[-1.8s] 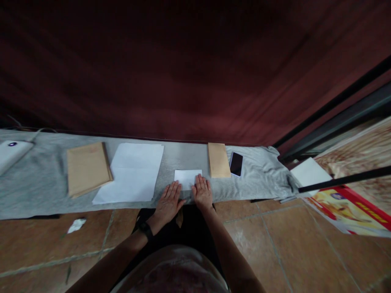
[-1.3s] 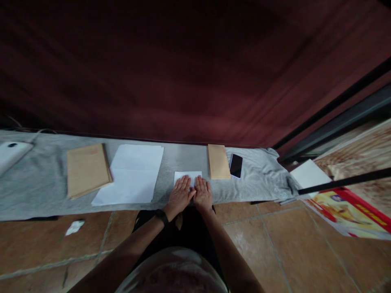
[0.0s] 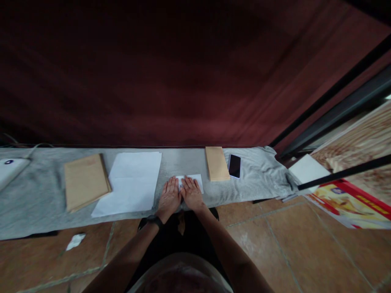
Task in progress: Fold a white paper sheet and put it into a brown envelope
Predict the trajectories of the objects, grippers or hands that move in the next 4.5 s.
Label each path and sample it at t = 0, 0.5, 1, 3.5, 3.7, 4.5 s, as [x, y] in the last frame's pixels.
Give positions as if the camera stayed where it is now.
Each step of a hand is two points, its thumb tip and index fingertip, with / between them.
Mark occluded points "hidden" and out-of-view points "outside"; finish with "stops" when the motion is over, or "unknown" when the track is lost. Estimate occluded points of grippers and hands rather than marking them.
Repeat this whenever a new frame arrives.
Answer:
left hand: [179, 192]/[178, 179] [182, 192]/[178, 179] [185, 191]/[182, 180] stops
right hand: [181, 189]/[181, 180] [191, 186]/[193, 176] [194, 186]/[197, 176] [196, 224]/[197, 213] [190, 215]/[190, 203] [192, 189]/[194, 179]

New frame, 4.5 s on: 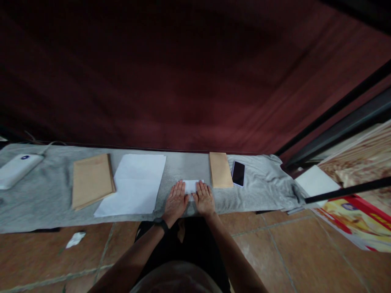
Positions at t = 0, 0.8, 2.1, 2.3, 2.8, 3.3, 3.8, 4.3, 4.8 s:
left hand: [187, 196]/[184, 184] [191, 212]/[189, 198] [183, 216]/[181, 200] [183, 216]/[181, 200] [183, 215]/[182, 200] [191, 216]/[190, 201] [184, 214]/[181, 199] [184, 214]/[181, 200] [189, 207]/[188, 195]
right hand: [194, 195]/[197, 184] [195, 194]/[199, 183] [186, 214]/[185, 202] [193, 211]/[192, 200] [200, 211]/[200, 199] [200, 210]/[200, 199] [200, 211]/[200, 199] [192, 202]/[191, 193] [192, 202]/[191, 192]

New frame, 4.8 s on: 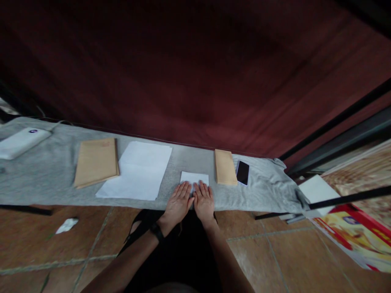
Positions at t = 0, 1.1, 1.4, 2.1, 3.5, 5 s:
left hand: [192, 199]/[192, 186] [189, 197]/[186, 182] [189, 197]/[186, 183] [193, 191]/[193, 179] [189, 187]/[187, 175] [191, 186]/[188, 175]
right hand: [196, 194]/[195, 185] [201, 195]/[206, 184] [202, 191]/[205, 182] [197, 189]/[196, 179] [198, 184]/[205, 176] [211, 191]/[213, 183]

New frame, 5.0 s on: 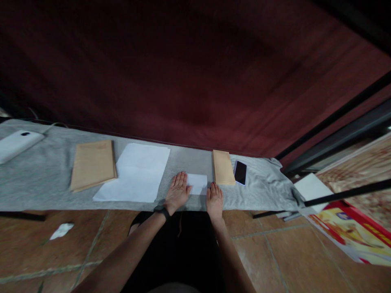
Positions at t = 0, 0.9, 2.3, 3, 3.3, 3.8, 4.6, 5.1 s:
left hand: [190, 187]/[186, 175] [189, 189]/[183, 177] [189, 186]/[183, 174] [179, 185]/[179, 175] [192, 193]/[193, 183] [191, 194]/[185, 181] [193, 190]/[195, 180] [186, 188]/[185, 176]
right hand: [209, 191]/[211, 183] [202, 193]/[206, 183] [198, 188]/[206, 180] [208, 188]/[208, 180] [196, 192]/[195, 183] [199, 193]/[202, 184] [196, 188]/[195, 180] [201, 187]/[204, 179]

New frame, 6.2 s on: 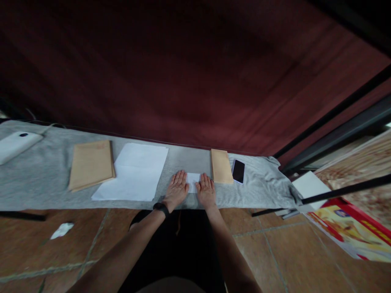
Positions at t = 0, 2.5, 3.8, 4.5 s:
brown paper envelope: [92, 164] [76, 165] [157, 200] [142, 205]
left hand: [187, 185]/[186, 174] [71, 186]/[63, 187] [153, 202]/[158, 197] [125, 203]/[148, 186]
right hand: [197, 184]/[202, 175] [199, 188]/[203, 179] [172, 212]/[171, 212] [159, 219]/[152, 218]

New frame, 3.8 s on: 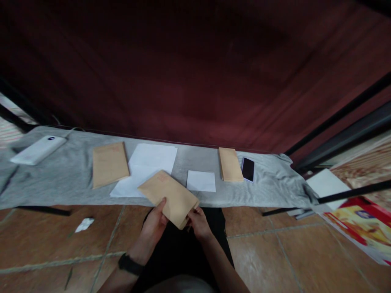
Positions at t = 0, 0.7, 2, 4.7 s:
brown paper envelope: [169, 198] [156, 202] [176, 200] [180, 223]
left hand: [166, 199]/[170, 195] [142, 199]/[161, 184] [170, 223]/[177, 211] [177, 233]/[187, 211]
right hand: [184, 209]/[183, 209] [173, 216]/[166, 214] [196, 207]/[193, 204] [205, 220]/[202, 220]

